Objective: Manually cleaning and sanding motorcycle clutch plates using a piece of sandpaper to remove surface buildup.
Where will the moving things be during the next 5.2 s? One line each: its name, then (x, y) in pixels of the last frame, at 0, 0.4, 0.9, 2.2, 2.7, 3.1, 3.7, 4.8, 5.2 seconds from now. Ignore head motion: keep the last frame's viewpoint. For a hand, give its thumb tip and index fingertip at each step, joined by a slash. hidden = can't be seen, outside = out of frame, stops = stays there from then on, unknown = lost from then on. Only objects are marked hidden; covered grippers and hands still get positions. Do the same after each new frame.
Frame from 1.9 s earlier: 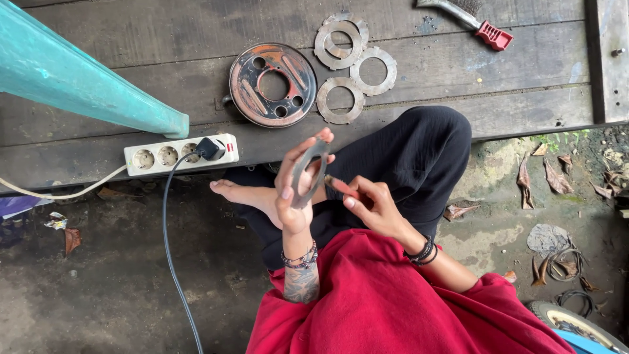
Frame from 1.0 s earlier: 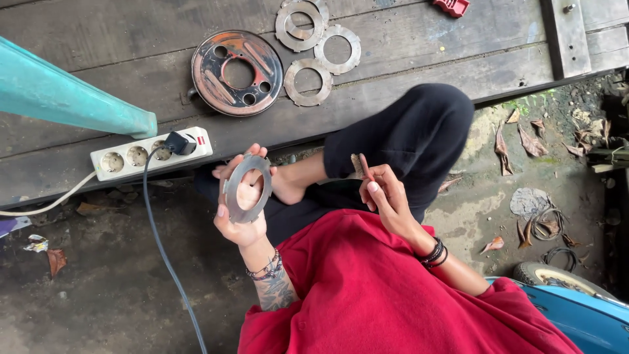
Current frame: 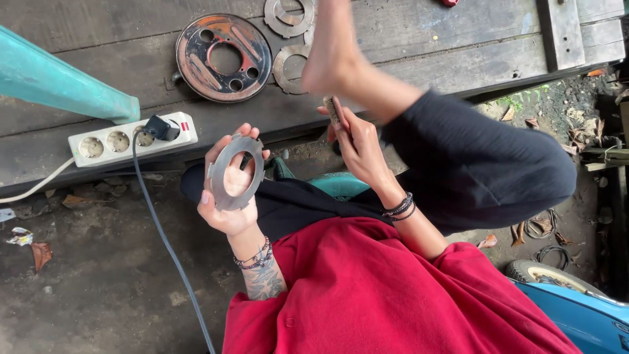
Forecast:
shiny steel clutch plate ring: (237, 173) (231, 186) (257, 155) (224, 138) (230, 138) (229, 138) (216, 153) (209, 188) (208, 187)
small thin red brush: (339, 118) (313, 139) (325, 113) outside outside outside outside outside (389, 156)
large wire brush with red and grey handle: (449, 2) (449, 2) (449, 2) (449, 2) outside outside outside outside outside
left hand: (205, 194)/(228, 136) (201, 206)/(216, 152) (229, 168)/(251, 123) (197, 150)/(210, 106) (203, 149)/(218, 106) (201, 150)/(215, 107) (187, 165)/(200, 121) (179, 204)/(190, 155) (174, 208)/(190, 156)
right hand: (338, 123)/(319, 112) (317, 139)/(303, 140) (324, 115)/(315, 128) outside outside outside outside (475, 10)/(475, 28) (355, 169)/(356, 165)

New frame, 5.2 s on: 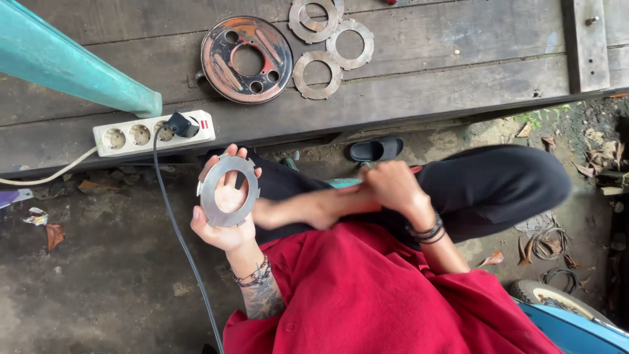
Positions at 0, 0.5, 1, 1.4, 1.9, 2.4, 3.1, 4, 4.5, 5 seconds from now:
shiny steel clutch plate ring: (229, 191) (215, 214) (256, 158) (336, 106) (355, 100) (354, 102) (353, 96) (363, 104) (360, 107) (352, 103)
small thin red brush: (408, 170) (325, 178) (337, 175) (401, 118) (386, 123) (390, 105) (379, 123) (359, 129) (361, 129) (403, 94)
left hand: (195, 210)/(214, 158) (183, 235)/(197, 186) (217, 163)/(244, 123) (293, 97)/(330, 68) (310, 99)/(351, 67) (308, 101)/(349, 74) (312, 94)/(348, 67) (321, 109)/(363, 81) (313, 110)/(360, 78) (295, 103)/(355, 67)
right hand: (372, 180)/(373, 176) (319, 182)/(310, 172) (323, 165)/(310, 163) (397, 128)/(403, 104) (393, 136)/(394, 119) (393, 117)/(389, 96) (382, 132)/(375, 112) (368, 130)/(366, 131) (367, 130)/(368, 134) (413, 102)/(407, 84)

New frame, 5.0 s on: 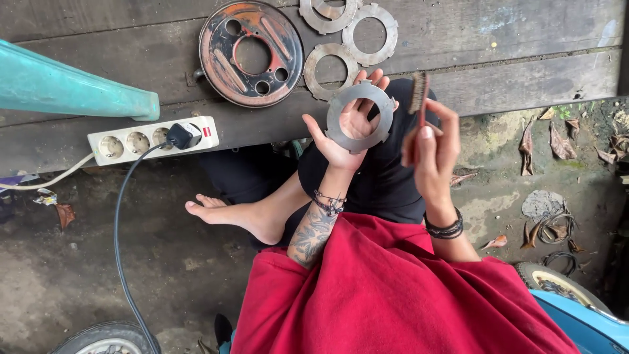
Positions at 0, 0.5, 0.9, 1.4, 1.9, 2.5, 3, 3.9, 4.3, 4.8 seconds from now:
shiny steel clutch plate ring: (360, 117) (364, 118) (361, 117) (355, 116) (358, 114) (358, 125) (360, 128) (360, 129) (367, 132) (368, 135)
small thin red brush: (420, 116) (384, 115) (377, 110) (426, 92) (393, 129) (392, 142) (383, 148) (381, 120) (385, 119) (375, 141)
left hand: (295, 119)/(365, 71) (309, 119)/(368, 76) (310, 123)/(367, 75) (314, 113)/(355, 71) (318, 121)/(357, 70) (330, 141)/(357, 78) (339, 156)/(355, 86) (346, 165)/(366, 86) (346, 132)/(371, 81) (351, 172)/(377, 92)
right hand: (431, 128)/(426, 103) (375, 105)/(378, 113) (363, 105)/(364, 110) (430, 96)/(432, 76) (395, 131)/(393, 105) (385, 137)/(380, 127) (386, 147)/(379, 139) (383, 124)/(377, 120) (385, 125)/(383, 128) (381, 142)/(380, 136)

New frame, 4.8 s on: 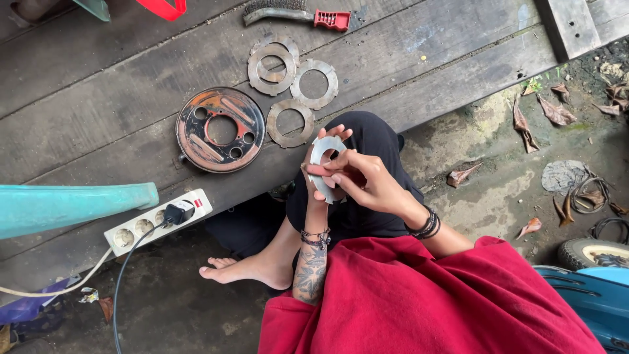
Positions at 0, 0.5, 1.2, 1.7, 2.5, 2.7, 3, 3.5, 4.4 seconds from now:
shiny steel clutch plate ring: (328, 168) (335, 163) (322, 157) (324, 153) (318, 152) (318, 143) (322, 143) (319, 154) (322, 146)
small thin red brush: (329, 173) (346, 155) (332, 149) (325, 163) (324, 151) (313, 165) (324, 150) (323, 137) (331, 125)
left hand: (322, 204)/(326, 131) (316, 172)/(333, 120) (322, 189)/(321, 114) (312, 186)/(324, 115) (308, 183)/(320, 111) (307, 179)/(320, 106) (306, 172)/(319, 98) (300, 182)/(325, 138) (285, 158)/(325, 128)
right hand: (335, 172)/(332, 168) (350, 156)/(342, 136) (339, 153)/(329, 133) (333, 166)/(322, 152) (329, 157)/(316, 139) (324, 168)/(313, 155) (325, 161)/(310, 146) (328, 135)/(322, 136) (319, 133)/(314, 140)

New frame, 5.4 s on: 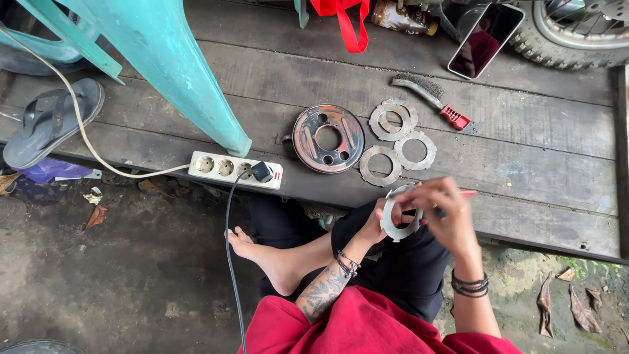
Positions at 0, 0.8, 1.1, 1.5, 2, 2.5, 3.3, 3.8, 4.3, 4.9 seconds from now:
shiny steel clutch plate ring: (402, 211) (401, 209) (402, 210) (397, 208) (396, 216) (393, 212) (388, 207) (385, 205) (393, 206) (386, 208)
small thin red brush: (432, 199) (428, 195) (423, 198) (403, 214) (415, 203) (396, 215) (410, 216) (410, 218) (395, 234) (404, 229)
left hand: (368, 206)/(408, 199) (371, 212)/(411, 196) (372, 210)/(412, 197) (368, 211)/(408, 189) (365, 229)/(413, 183) (365, 212)/(408, 190) (363, 215)/(400, 184) (367, 218)/(391, 183) (375, 228)/(392, 184) (364, 225)/(390, 186)
right hand: (417, 202)/(410, 201) (420, 200)/(421, 205) (424, 199)/(421, 199) (402, 214)/(399, 214) (416, 206)/(412, 201) (397, 215)/(400, 215) (416, 219)/(411, 201) (413, 222)/(408, 205) (395, 234)/(391, 218) (409, 235)/(405, 216)

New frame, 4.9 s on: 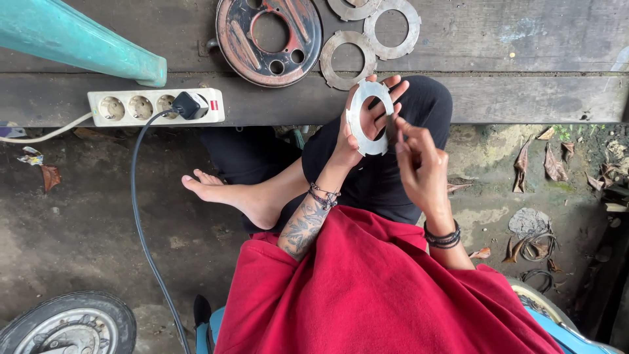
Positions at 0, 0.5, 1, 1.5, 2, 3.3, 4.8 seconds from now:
small thin red brush: (396, 140) (387, 159) (391, 161) (385, 165) (401, 148) (392, 155) (393, 146)
left hand: (345, 152)/(375, 77) (332, 124)/(376, 70) (341, 145)/(378, 79) (332, 135)/(379, 80) (336, 137)/(387, 80) (322, 119)/(378, 95) (327, 120)/(383, 94)
right hand: (403, 145)/(397, 122) (393, 144)/(402, 120) (398, 142)/(405, 117) (390, 151)/(395, 124) (401, 134)/(410, 106) (393, 163)/(380, 158) (397, 151)/(383, 152)

